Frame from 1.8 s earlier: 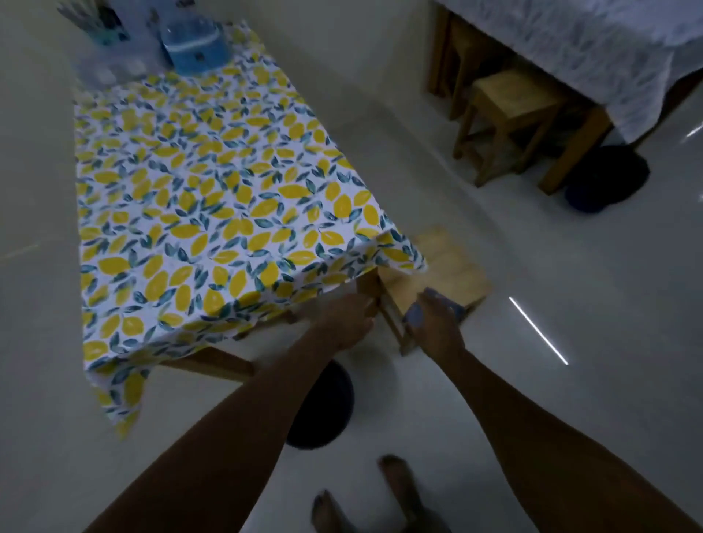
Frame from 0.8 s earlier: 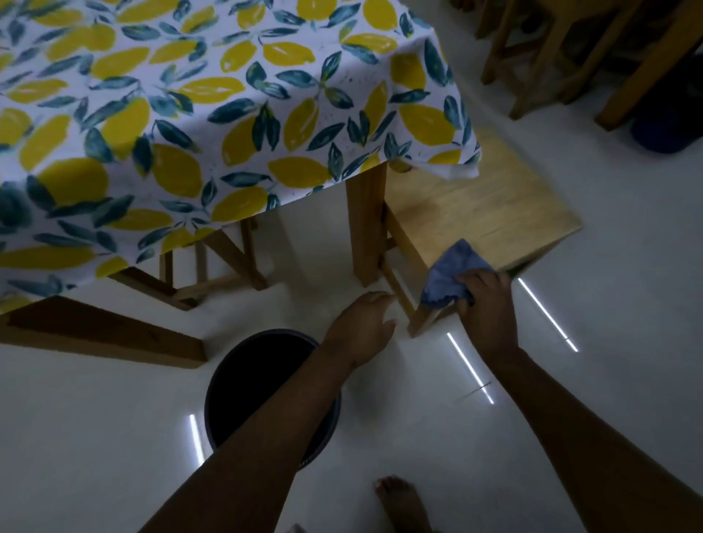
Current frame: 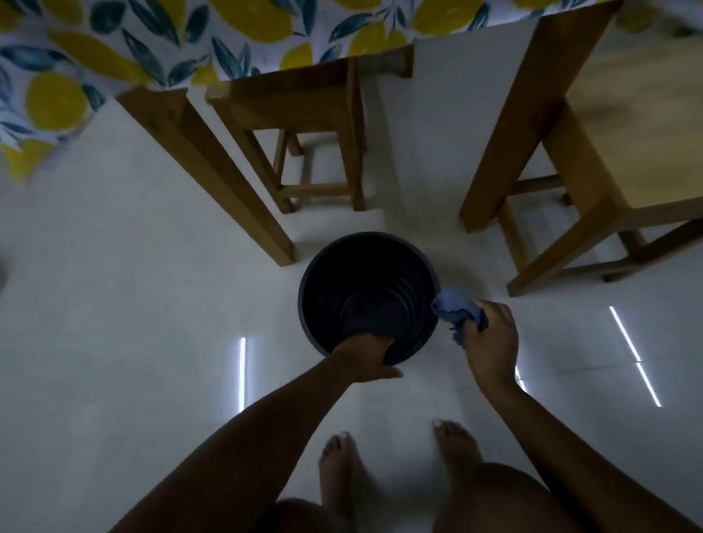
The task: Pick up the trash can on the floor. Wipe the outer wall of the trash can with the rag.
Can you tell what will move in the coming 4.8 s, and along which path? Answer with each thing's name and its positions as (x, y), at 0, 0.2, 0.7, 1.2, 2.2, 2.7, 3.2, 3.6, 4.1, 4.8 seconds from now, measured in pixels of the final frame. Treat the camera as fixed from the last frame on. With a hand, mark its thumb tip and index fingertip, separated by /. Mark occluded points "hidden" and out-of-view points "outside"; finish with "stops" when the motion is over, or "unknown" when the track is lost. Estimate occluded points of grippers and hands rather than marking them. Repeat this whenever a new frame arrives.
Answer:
blue rag: (458, 312) (456, 309) (457, 288) (410, 300) (421, 300) (411, 313) (412, 317) (413, 312) (404, 309) (411, 311)
black plastic trash can: (369, 298) (369, 297) (381, 312) (385, 323) (385, 324) (387, 324) (387, 324) (387, 324) (389, 322) (392, 319)
left hand: (401, 372)/(397, 330) (396, 362)/(388, 357) (352, 277)/(354, 285) (373, 301)/(357, 289) (360, 279)/(353, 282) (365, 276)/(357, 278) (363, 277)/(356, 278) (363, 273)/(360, 276) (365, 270)/(363, 274) (373, 268)/(365, 279)
right hand: (472, 323)/(467, 309) (467, 314)/(462, 299) (466, 291)/(460, 275) (407, 314)/(412, 293) (401, 288)/(406, 273) (396, 316)/(409, 296) (388, 332)/(393, 300) (391, 317)/(397, 290) (381, 323)/(386, 292) (390, 320)/(394, 292)

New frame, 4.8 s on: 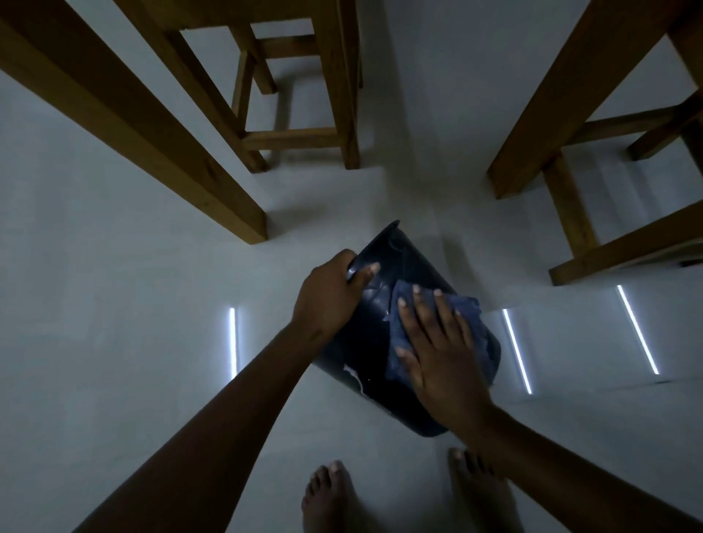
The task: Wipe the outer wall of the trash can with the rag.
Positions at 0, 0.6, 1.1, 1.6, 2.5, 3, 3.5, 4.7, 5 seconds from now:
blue rag: (437, 332) (436, 298) (443, 296) (438, 302) (439, 340) (426, 318) (431, 313) (437, 311) (435, 289)
left hand: (375, 259)/(363, 274) (373, 249)/(375, 242) (371, 248)/(374, 243) (375, 251)/(374, 253) (372, 251)/(362, 273) (371, 253)/(361, 271) (378, 256)/(365, 273) (371, 261)/(366, 286) (373, 262)/(366, 284)
right hand: (401, 340)/(406, 295) (411, 287)/(420, 253) (421, 280)/(433, 251) (406, 305)/(416, 260) (401, 355)/(406, 306) (389, 329)/(396, 282) (394, 326)/(405, 275) (401, 312)/(416, 269) (407, 272)/(418, 247)

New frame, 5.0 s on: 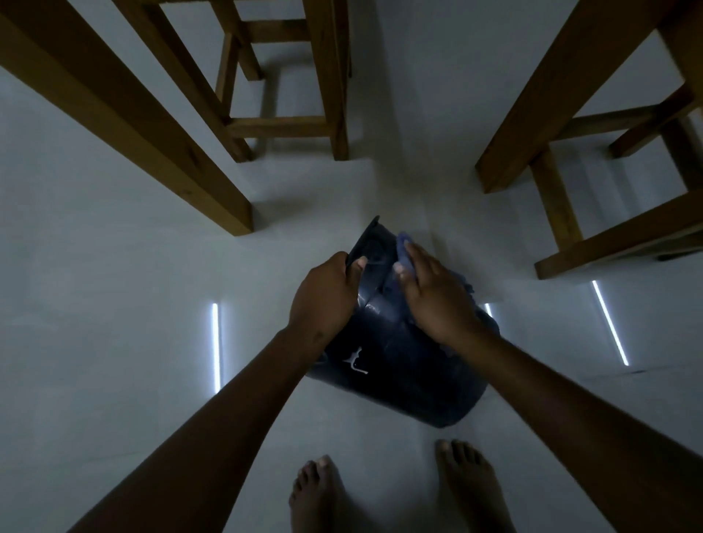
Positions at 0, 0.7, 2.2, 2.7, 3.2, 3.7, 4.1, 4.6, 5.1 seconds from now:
blue rag: (426, 281) (436, 330) (428, 330) (423, 331) (418, 334) (437, 281) (437, 276) (437, 288) (444, 282)
black plastic trash can: (398, 332) (397, 332) (393, 332) (393, 329) (393, 329) (406, 320) (406, 317) (411, 318) (413, 315)
left hand: (364, 253)/(357, 275) (363, 246)/(355, 266) (359, 252)/(350, 272) (362, 247)/(356, 265) (362, 245)/(356, 261) (351, 283)/(350, 298) (363, 247)/(359, 271) (371, 246)/(363, 269) (354, 267)/(354, 289)
right hand: (398, 264)/(409, 239) (392, 338)/(413, 291) (400, 338)/(396, 293) (385, 345)/(380, 300) (375, 352)/(380, 299) (417, 270)/(423, 241) (423, 257)/(422, 231) (411, 282)/(419, 246) (416, 266)/(419, 234)

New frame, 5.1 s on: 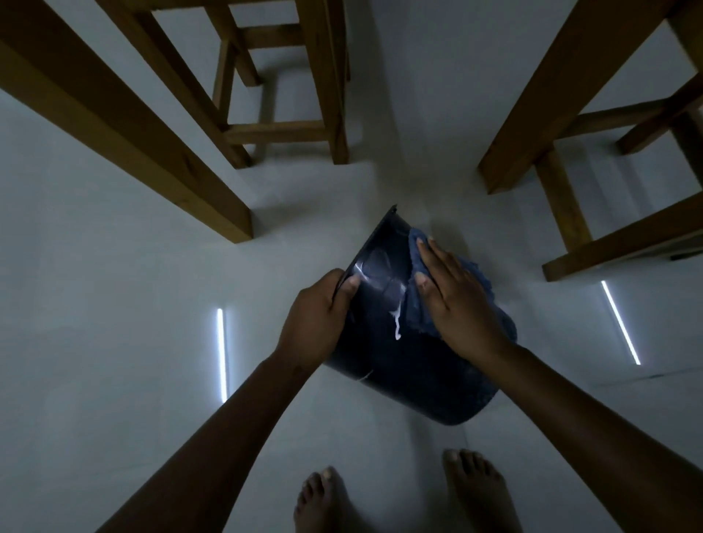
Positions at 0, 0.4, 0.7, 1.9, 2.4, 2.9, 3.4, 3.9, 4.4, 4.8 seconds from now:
blue rag: (448, 288) (426, 321) (444, 323) (444, 288) (444, 294) (435, 291) (421, 295) (431, 304) (438, 303) (437, 339)
black plastic trash can: (416, 324) (406, 333) (404, 337) (420, 323) (419, 325) (398, 328) (396, 332) (395, 332) (398, 331) (404, 324)
left hand: (354, 275)/(355, 298) (370, 248)/(365, 277) (366, 255)/(359, 283) (377, 248)/(368, 272) (376, 248)/(369, 273) (360, 262)/(360, 266) (351, 257)/(354, 268) (349, 255)/(355, 266) (353, 277)/(355, 276) (356, 265)/(353, 282)
right hand: (418, 272)/(421, 238) (388, 330)/(389, 280) (408, 325)/(418, 279) (417, 274)/(427, 235) (415, 286)/(424, 246) (411, 279)/(407, 249) (395, 283)/(391, 248) (401, 299)/(401, 262) (405, 295)/(406, 258) (393, 356)/(393, 305)

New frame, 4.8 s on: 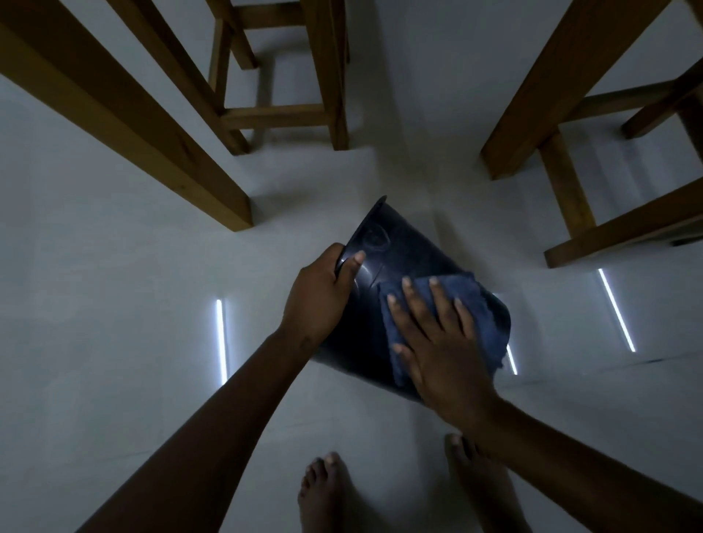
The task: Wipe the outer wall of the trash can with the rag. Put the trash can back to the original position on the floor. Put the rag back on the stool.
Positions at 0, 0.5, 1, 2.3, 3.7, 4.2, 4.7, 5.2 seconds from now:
blue rag: (442, 324) (433, 301) (444, 290) (430, 286) (430, 303) (470, 250) (469, 253) outside
black plastic trash can: (409, 310) (409, 309) (408, 309) (411, 303) (393, 326) (329, 228) (348, 276) (345, 288)
left hand: (360, 250)/(357, 268) (364, 242)/(361, 263) (364, 242)/(359, 262) (370, 234)/(368, 255) (362, 258)/(351, 272) (370, 313)/(373, 306) (428, 377)/(410, 333) (667, 153)/(641, 115)
right hand: (397, 342)/(397, 291) (388, 307)/(392, 259) (403, 288)/(417, 245) (394, 282)/(396, 240) (420, 331)/(400, 289) (469, 246)/(478, 195) (472, 264)/(475, 222) outside

